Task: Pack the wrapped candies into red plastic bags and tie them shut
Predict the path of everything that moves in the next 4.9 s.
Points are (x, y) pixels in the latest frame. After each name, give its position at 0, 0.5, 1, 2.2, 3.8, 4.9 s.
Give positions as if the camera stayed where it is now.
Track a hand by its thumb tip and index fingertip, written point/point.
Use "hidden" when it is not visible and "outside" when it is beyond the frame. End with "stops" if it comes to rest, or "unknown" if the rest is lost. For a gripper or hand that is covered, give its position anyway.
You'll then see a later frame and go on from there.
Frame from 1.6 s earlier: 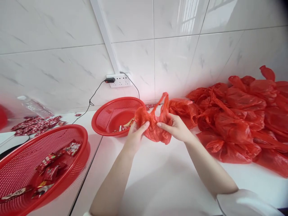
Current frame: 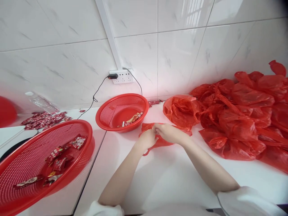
red plastic bag: (161, 137) (157, 131) (157, 138) (154, 135) (155, 144) (155, 144)
handful of red-wrapped candies: hidden hidden hidden hidden (143, 116) (158, 136)
left hand: (156, 138)/(156, 134) (148, 139)/(149, 136) (149, 135)/(148, 138) (142, 140)/(146, 130) unknown
right hand: (159, 131)/(155, 134) (168, 133)/(167, 125) (154, 132)/(151, 130) (173, 128)/(169, 128) (142, 126)/(142, 113) (163, 139)/(150, 136)

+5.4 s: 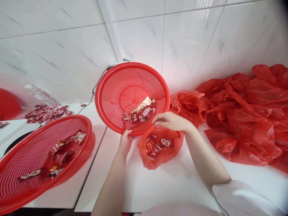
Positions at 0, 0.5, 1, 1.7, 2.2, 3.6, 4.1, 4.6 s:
red plastic colander: (132, 99) (146, 95) (142, 99) (130, 102) (120, 107) (119, 110) stops
gold-wrapped candy bar: (143, 105) (150, 106) (149, 108) (141, 109) (133, 112) (131, 120) stops
red and silver wrapped candies: hidden (167, 106) (160, 112) (159, 129) (163, 137) hidden hidden hidden
left hand: (132, 130)/(135, 124) (136, 132)/(137, 124) (135, 131)/(138, 125) (128, 128)/(129, 125) (122, 126)/(123, 126) (156, 153)/(159, 147) (138, 123)/(140, 110) (166, 140)/(165, 129)
right hand: (157, 123)/(153, 124) (157, 116)/(151, 109) (164, 113)/(157, 110) (160, 134)/(153, 135) (166, 142)/(158, 145) (161, 138)/(161, 134) (172, 111)/(172, 111) (158, 135)/(149, 133)

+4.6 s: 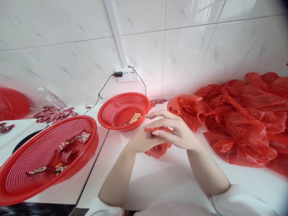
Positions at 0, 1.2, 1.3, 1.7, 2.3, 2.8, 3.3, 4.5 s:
red plastic bag: (159, 145) (153, 134) (152, 135) (155, 135) (163, 128) (161, 131) (173, 130) (275, 87)
left hand: (165, 136)/(165, 127) (148, 113)/(156, 112) (149, 113)/(156, 111) (150, 117)/(158, 111) (139, 116)/(142, 123) (149, 120)/(145, 124) (145, 118)/(144, 116) (146, 125)/(147, 123)
right hand: (158, 129)/(151, 128) (162, 130)/(157, 119) (159, 133)/(151, 115) (156, 125)/(151, 118) (179, 108)/(193, 113) (173, 117)/(175, 116) (178, 124)/(173, 125) (223, 90)/(221, 89)

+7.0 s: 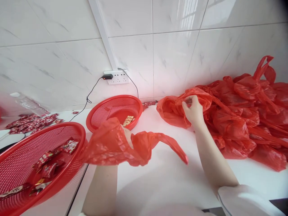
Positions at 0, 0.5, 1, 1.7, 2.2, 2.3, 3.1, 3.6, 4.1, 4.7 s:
red plastic bag: hidden (127, 136) (130, 138) (134, 138) (154, 141) (154, 142) (149, 144) (150, 146) stops
crumpled red plastic bag: (194, 101) (189, 106) stops
red plastic colander: (114, 112) (114, 112) (114, 112) (114, 112) (114, 112) (114, 112) (114, 112) (114, 112) (114, 112) (121, 114)
right hand: (183, 104)/(185, 103) (155, 151)/(152, 147) (152, 144)/(151, 147) (159, 144)/(158, 146) (171, 135)/(166, 129) (171, 134)/(165, 130) unknown

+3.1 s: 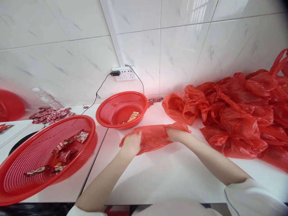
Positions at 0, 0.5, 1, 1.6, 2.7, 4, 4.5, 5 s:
red plastic colander: (122, 110) (122, 110) (122, 110) (128, 108) (127, 98) (133, 97) (132, 97) (124, 96)
gold-wrapped candy bar: (134, 116) (134, 116) (134, 116) (136, 113) (137, 106) (143, 110) (145, 112) (141, 111)
red candy packets with white label: hidden hidden hidden hidden hidden (141, 122) (155, 124) (154, 132)
left hand: (138, 145)/(141, 135) (148, 147)/(149, 135) (143, 133)/(144, 130) (129, 131)/(130, 128) (134, 132)/(137, 129) (139, 133)/(138, 125) (138, 131)/(141, 127) (135, 130)/(136, 122)

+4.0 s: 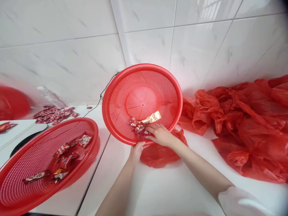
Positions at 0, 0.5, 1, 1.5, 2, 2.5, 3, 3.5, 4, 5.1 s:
red plastic colander: (142, 104) (140, 104) (131, 103) (131, 102) (149, 104) (142, 103) (151, 103) (155, 106) (130, 99) (152, 81)
red plastic colander: (50, 162) (50, 162) (50, 162) (50, 162) (50, 162) (50, 162) (50, 162) (50, 162) (50, 162) (43, 166)
gold-wrapped candy bar: (152, 118) (154, 121) (149, 119) (149, 119) (153, 126) (159, 125) (160, 150) (160, 150) (160, 150) hidden
red candy packets with white label: (148, 129) (164, 133) (162, 142) (162, 147) (162, 147) (162, 147) hidden hidden hidden hidden
handful of small red candies: (136, 126) (139, 127) (136, 127) (136, 127) (143, 127) (142, 126) (147, 129) (147, 133) (158, 133) (164, 151)
left hand: (145, 141)/(144, 132) (144, 140)/(147, 135) (141, 138)/(143, 129) (141, 138)/(142, 130) (148, 142)/(149, 135) (145, 140)/(146, 134) (150, 144)/(150, 134) (151, 145)/(151, 134) (139, 138)/(139, 131) (101, 140)/(99, 138)
right hand: (146, 136)/(145, 130) (162, 135)/(165, 137) (158, 136)/(159, 136) (158, 131)/(157, 133) (154, 133)/(155, 124) (166, 128)/(162, 130) (152, 142)/(148, 124) (151, 136)/(149, 132) (160, 135)/(159, 137) (185, 105)/(181, 107)

